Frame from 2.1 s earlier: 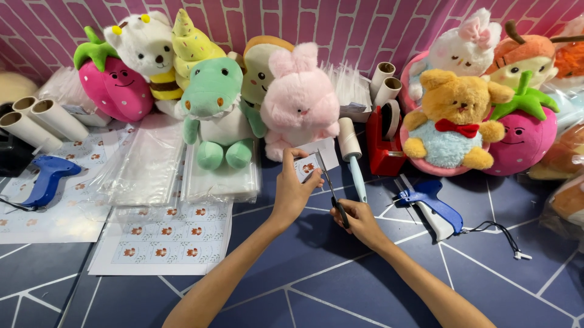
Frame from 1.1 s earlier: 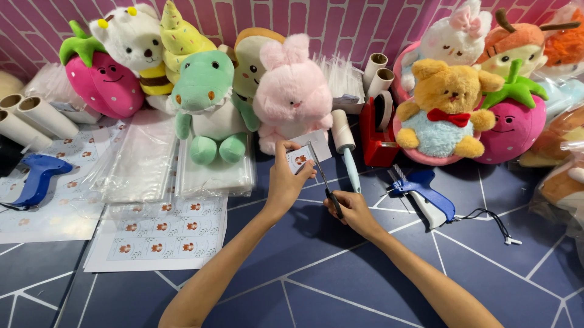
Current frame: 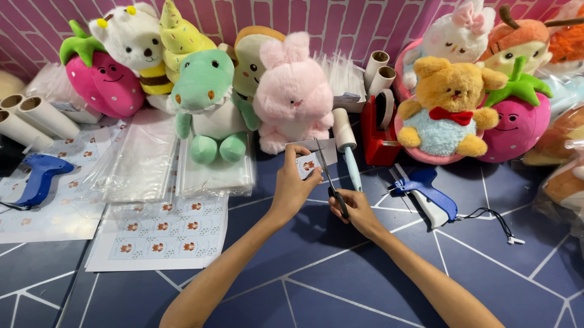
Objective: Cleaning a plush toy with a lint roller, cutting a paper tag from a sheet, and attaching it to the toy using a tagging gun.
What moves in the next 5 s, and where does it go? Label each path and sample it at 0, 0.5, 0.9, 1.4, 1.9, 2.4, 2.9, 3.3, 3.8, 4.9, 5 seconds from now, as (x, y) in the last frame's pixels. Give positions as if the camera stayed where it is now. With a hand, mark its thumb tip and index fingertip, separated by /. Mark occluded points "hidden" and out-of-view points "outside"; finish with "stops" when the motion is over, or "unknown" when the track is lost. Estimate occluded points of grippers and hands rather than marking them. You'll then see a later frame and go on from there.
black-handled scissors: (331, 186) (331, 186) (331, 186) (331, 186) (331, 185) (330, 183) (332, 184) (333, 183) (334, 187) (344, 177) (344, 177)
small bear-print paper tag: (308, 166) (306, 165) (307, 165) (307, 165) (306, 164) (301, 158) (293, 156) (301, 158) (311, 163) (305, 161) (306, 161)
L-shaped white paper offcut: (328, 149) (328, 149) (328, 148) (328, 148) (328, 147) (323, 152) (320, 180) stops
left hand: (318, 170)/(308, 157) (318, 169)/(306, 156) (319, 169)/(307, 155) (318, 169)/(307, 155) (317, 168)/(306, 156) (306, 161)/(301, 150) (300, 158)/(292, 149) (313, 158)/(304, 148) (321, 165)/(311, 154) (307, 159)/(306, 147) (304, 163)/(307, 146)
right hand: (327, 198)/(334, 212) (326, 198)/(334, 213) (325, 198)/(333, 214) (325, 197)/(334, 214) (325, 197)/(334, 213) (332, 188)/(331, 210) (346, 181)/(329, 217) (331, 196)/(325, 202) (331, 203)/(326, 208) (346, 187)/(330, 196) (346, 187)/(330, 197)

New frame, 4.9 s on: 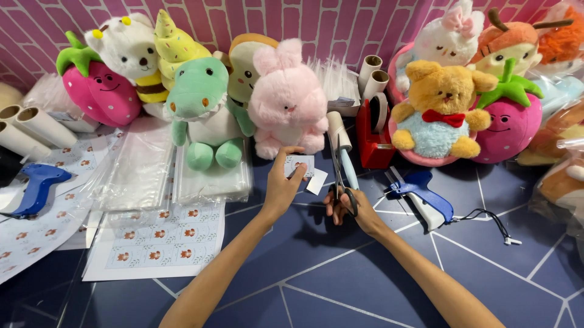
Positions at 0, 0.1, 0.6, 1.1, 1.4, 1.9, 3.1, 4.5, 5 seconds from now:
black-handled scissors: (339, 181) (340, 181) (342, 180) (344, 178) (354, 184) (384, 206) stops
small bear-print paper tag: (300, 167) (301, 167) (310, 162) (313, 167) (309, 176) (306, 198) (298, 198) stops
L-shaped white paper offcut: (317, 181) (317, 181) (317, 181) (317, 181) (317, 181) (317, 181) (310, 174) (259, 215) (201, 242)
left hand: (302, 165)/(301, 153) (299, 168)/(302, 152) (307, 164)/(295, 150) (310, 162)/(307, 150) (305, 173)/(302, 162) (303, 196)/(301, 185) (294, 195)/(293, 189) (242, 214)/(242, 210) (189, 243)/(191, 239)
right hand: (341, 192)/(326, 201) (341, 192)/(326, 202) (341, 192)/(326, 195) (333, 190)/(330, 197) (349, 195)/(348, 199) (396, 230)/(407, 226) (314, 187)/(313, 174) (320, 196)/(314, 198) (318, 198)/(312, 201)

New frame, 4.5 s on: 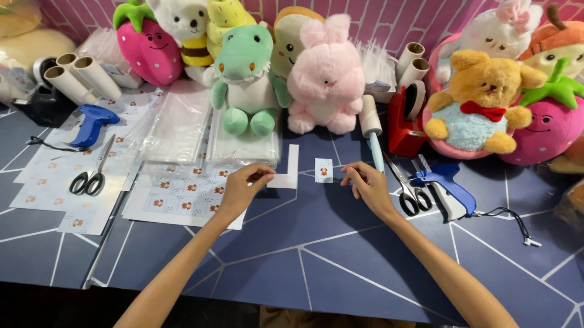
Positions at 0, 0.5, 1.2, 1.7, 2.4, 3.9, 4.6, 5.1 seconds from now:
small bear-print paper tag: (324, 170) (324, 170) (324, 170) (324, 170) (324, 170) (339, 150) stops
L-shaped white paper offcut: (290, 179) (231, 198) (247, 183) (261, 186) (263, 183) (259, 189) stops
left hand: (275, 175)/(275, 172) (221, 197)/(223, 194) (248, 191)/(246, 185) (260, 191)/(263, 185) (261, 182)/(265, 173) (335, 146)/(337, 138) (334, 145)/(334, 141) (333, 145)/(332, 143)
right hand: (349, 169)/(342, 171) (347, 172)/(339, 174) (347, 172)/(340, 173) (347, 172)/(340, 173) (347, 173)/(341, 174) (363, 162)/(356, 160) (442, 183)/(463, 184) (434, 196)/(462, 176)

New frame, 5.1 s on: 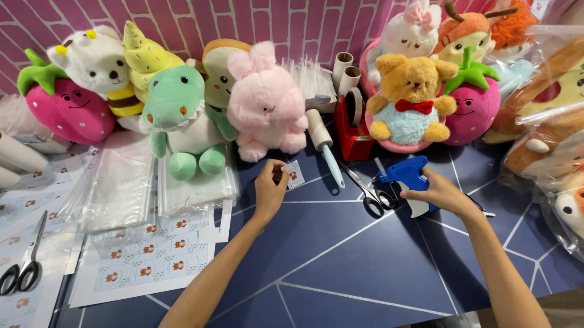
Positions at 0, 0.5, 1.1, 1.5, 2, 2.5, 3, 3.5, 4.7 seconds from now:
blue tagging gun with white trigger: (410, 181) (379, 169) (332, 182) (332, 177) (330, 180) stops
right hand: (392, 198)/(413, 172) (361, 172)/(357, 161) (309, 191)/(315, 173) (317, 183)/(314, 170) (307, 185)/(313, 171) (306, 186)/(314, 170) (303, 186)/(314, 170) (306, 187)/(311, 173) (302, 190)/(303, 184)

